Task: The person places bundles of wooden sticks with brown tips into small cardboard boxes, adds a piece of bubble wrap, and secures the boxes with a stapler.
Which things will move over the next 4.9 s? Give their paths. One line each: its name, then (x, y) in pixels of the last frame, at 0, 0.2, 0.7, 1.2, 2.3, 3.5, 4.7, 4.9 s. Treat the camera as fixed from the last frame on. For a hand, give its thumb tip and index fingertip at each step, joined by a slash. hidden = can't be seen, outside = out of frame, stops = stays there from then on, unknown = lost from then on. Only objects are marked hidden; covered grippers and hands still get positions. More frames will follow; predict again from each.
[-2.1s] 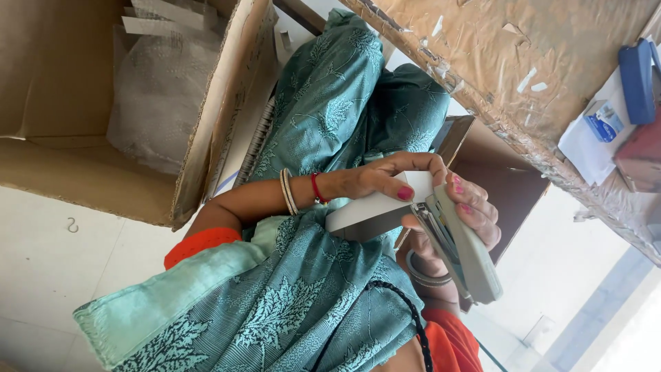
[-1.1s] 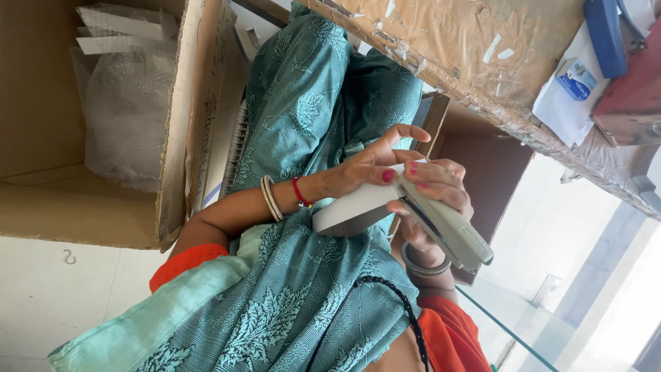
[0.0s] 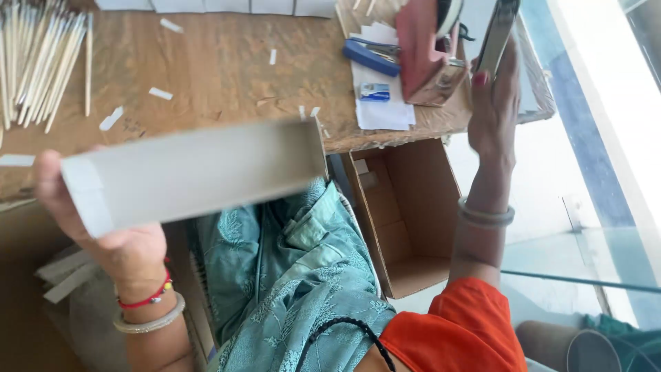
grey stapler: (498, 36) (535, 19) (507, 49) stops
open white cardboard box: (196, 174) (223, 70) (184, 51) stops
bubble wrap piece: hidden hidden hidden hidden (66, 203) (292, 120) (291, 125) (285, 116)
left hand: (110, 222)/(70, 165) (174, 118)/(129, 88) (232, 202)/(237, 181) (258, 222)/(254, 219) (63, 201)/(69, 207) (226, 140)/(222, 136) (234, 71)/(234, 64) (252, 94)/(234, 103)
right hand: (482, 68)/(507, 28) (536, 39)/(558, 18) (404, 133)/(407, 115) (227, 208)/(216, 205) (309, 100)/(315, 93) (314, 81)/(314, 85) (295, 58)/(291, 55) (291, 76)/(279, 67)

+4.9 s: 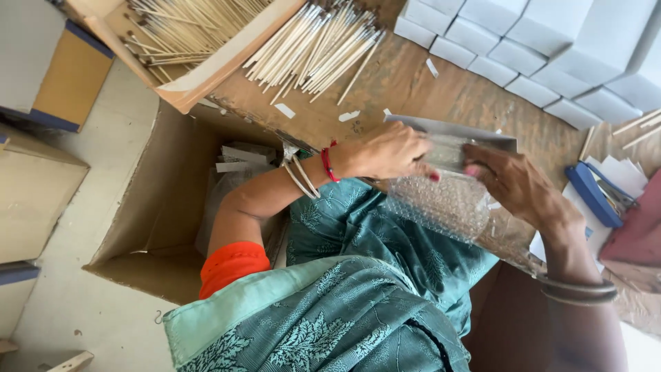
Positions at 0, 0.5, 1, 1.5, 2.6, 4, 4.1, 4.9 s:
open white cardboard box: (450, 145) (443, 136) (430, 126) stops
bubble wrap piece: (439, 186) (442, 144) stops
white paper sheet: (589, 217) (589, 217) (589, 217) (557, 223) (572, 220) (440, 111) (440, 115) (473, 123)
small blue staple box: (557, 213) (557, 213) (557, 213) (557, 213) hidden hidden hidden (596, 161)
left hand: (426, 158)/(408, 156) (392, 143)/(415, 130) (411, 343)/outside (449, 351)/outside (523, 258)/(554, 247) (405, 92)/(397, 67) (397, 90)/(395, 75) (435, 130)/(441, 124)
right hand: (472, 170)/(467, 157) (478, 171)/(471, 144) outside (543, 226)/(549, 226) (600, 228)/(596, 219) (479, 127)/(499, 120) (481, 128)/(487, 120) (599, 175)/(597, 156)

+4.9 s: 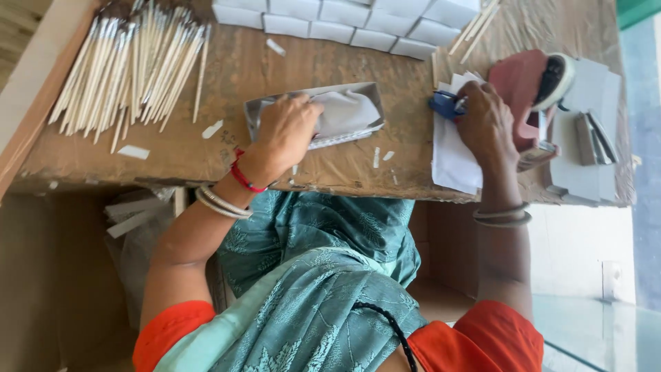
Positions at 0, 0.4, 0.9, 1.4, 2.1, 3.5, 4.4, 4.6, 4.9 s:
white paper sheet: (333, 114) (226, 156) stops
small blue staple box: (462, 103) (299, 118) (259, 148) stops
large bundle of brown-tipped sticks: (132, 67) (132, 67) (132, 67) (115, 62) (112, 62) (86, 48) (124, 159) (308, 242) (343, 256)
left hand: (312, 119)/(315, 111) (307, 117)/(307, 108) (100, 56)/(116, 66) (125, 34)/(137, 41) (142, 13)/(153, 29) (111, 50)/(94, 31) (202, 160)/(193, 131) (335, 280)/(332, 269) (320, 255)/(327, 224)
right hand: (469, 113)/(462, 96) (319, 124)/(311, 93) (339, 182)/(337, 176) (337, 177)/(335, 173) (337, 178)/(336, 173) (326, 184)/(326, 180) (301, 220)/(300, 197) (300, 267)/(282, 243) (331, 260)/(328, 235)

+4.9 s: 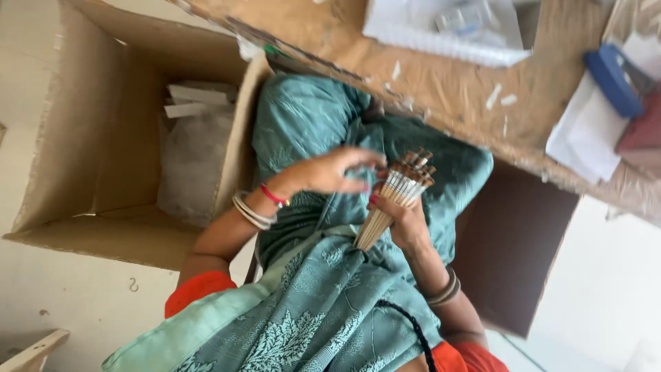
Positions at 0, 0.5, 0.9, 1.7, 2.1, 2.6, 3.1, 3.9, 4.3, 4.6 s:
large bundle of brown-tipped sticks: (395, 198) (392, 203) (395, 177) (418, 168) (418, 167) (413, 170) (408, 165) (402, 169) (398, 165) (408, 167)
left hand: (367, 191)/(384, 164) (395, 183)/(444, 179) (378, 169)/(380, 167) (373, 124)/(382, 120) (374, 123)/(379, 131) (393, 145)/(395, 145) (394, 149)/(393, 152) (386, 144)/(387, 146) (388, 148)/(391, 147) (372, 134)/(374, 143)
right hand: (377, 200)/(381, 175) (373, 203)/(376, 188) (365, 197)/(369, 182) (384, 181)/(381, 175) (385, 180)/(382, 177) (381, 182)/(381, 175) (379, 181)/(381, 174) (375, 182)/(370, 177) (374, 182)/(367, 179) (381, 181)/(382, 171)

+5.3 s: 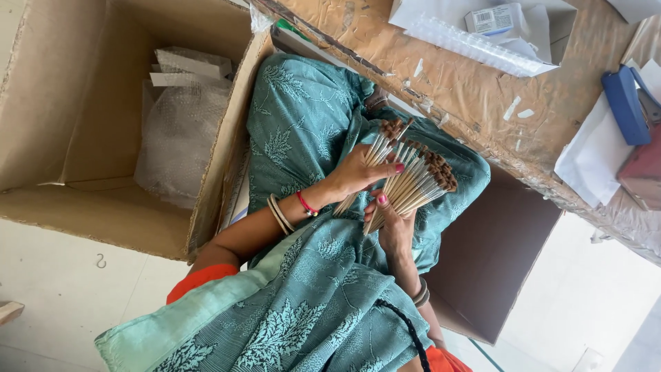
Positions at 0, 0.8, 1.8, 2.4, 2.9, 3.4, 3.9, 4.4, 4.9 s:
large bundle of brown-tipped sticks: (401, 178) (368, 164) (355, 164) (364, 164) (367, 171) (363, 172) (353, 164) (363, 167) (367, 175)
left hand: (398, 169)/(396, 163) (393, 161)/(389, 155) (385, 157)/(380, 146) (390, 163)/(385, 151) (394, 170)/(392, 156) (388, 167)/(387, 156) (378, 152)/(376, 139) (392, 166)/(388, 145) (396, 175)/(397, 152)
right hand: (381, 196)/(376, 191) (380, 195)/(376, 188) (379, 201)/(368, 201) (378, 198)/(372, 191) (380, 197)/(371, 194) (385, 199)/(372, 202) (381, 195)/(376, 186) (383, 197)/(371, 196) (385, 198)/(373, 198)

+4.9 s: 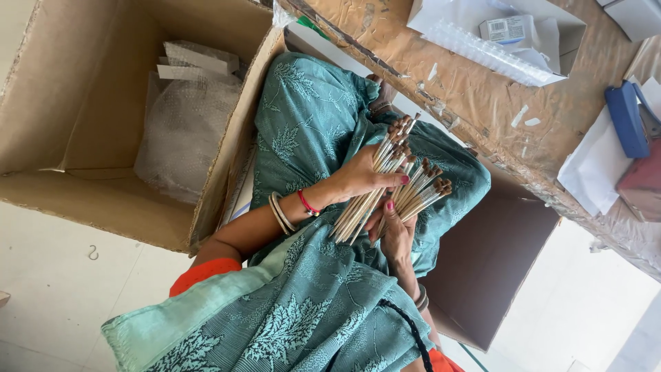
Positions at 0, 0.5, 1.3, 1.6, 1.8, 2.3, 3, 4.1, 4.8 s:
small blue staple box: (504, 31) (504, 31) (504, 31) (504, 31) (504, 31) (504, 31) hidden (560, 29) outside
large bundle of brown-tipped sticks: (375, 178) (373, 178) (361, 158) (365, 169) (336, 165) (203, 23) outside outside outside
small bundle of brown-tipped sticks: (415, 196) (415, 202) (413, 188) (408, 194) (443, 146) outside outside stops
left hand: (405, 180)/(406, 158) (400, 179)/(400, 160) (384, 167)/(382, 156) (387, 179)/(386, 166) (363, 163)/(363, 148) (256, 14)/outside (571, 31)/outside (571, 61)/outside outside
right hand: (391, 202)/(379, 201) (390, 203)/(383, 200) (392, 202)/(374, 207) (385, 204)/(371, 205) (407, 162)/(392, 154) outside outside (554, 60)/(562, 26) outside

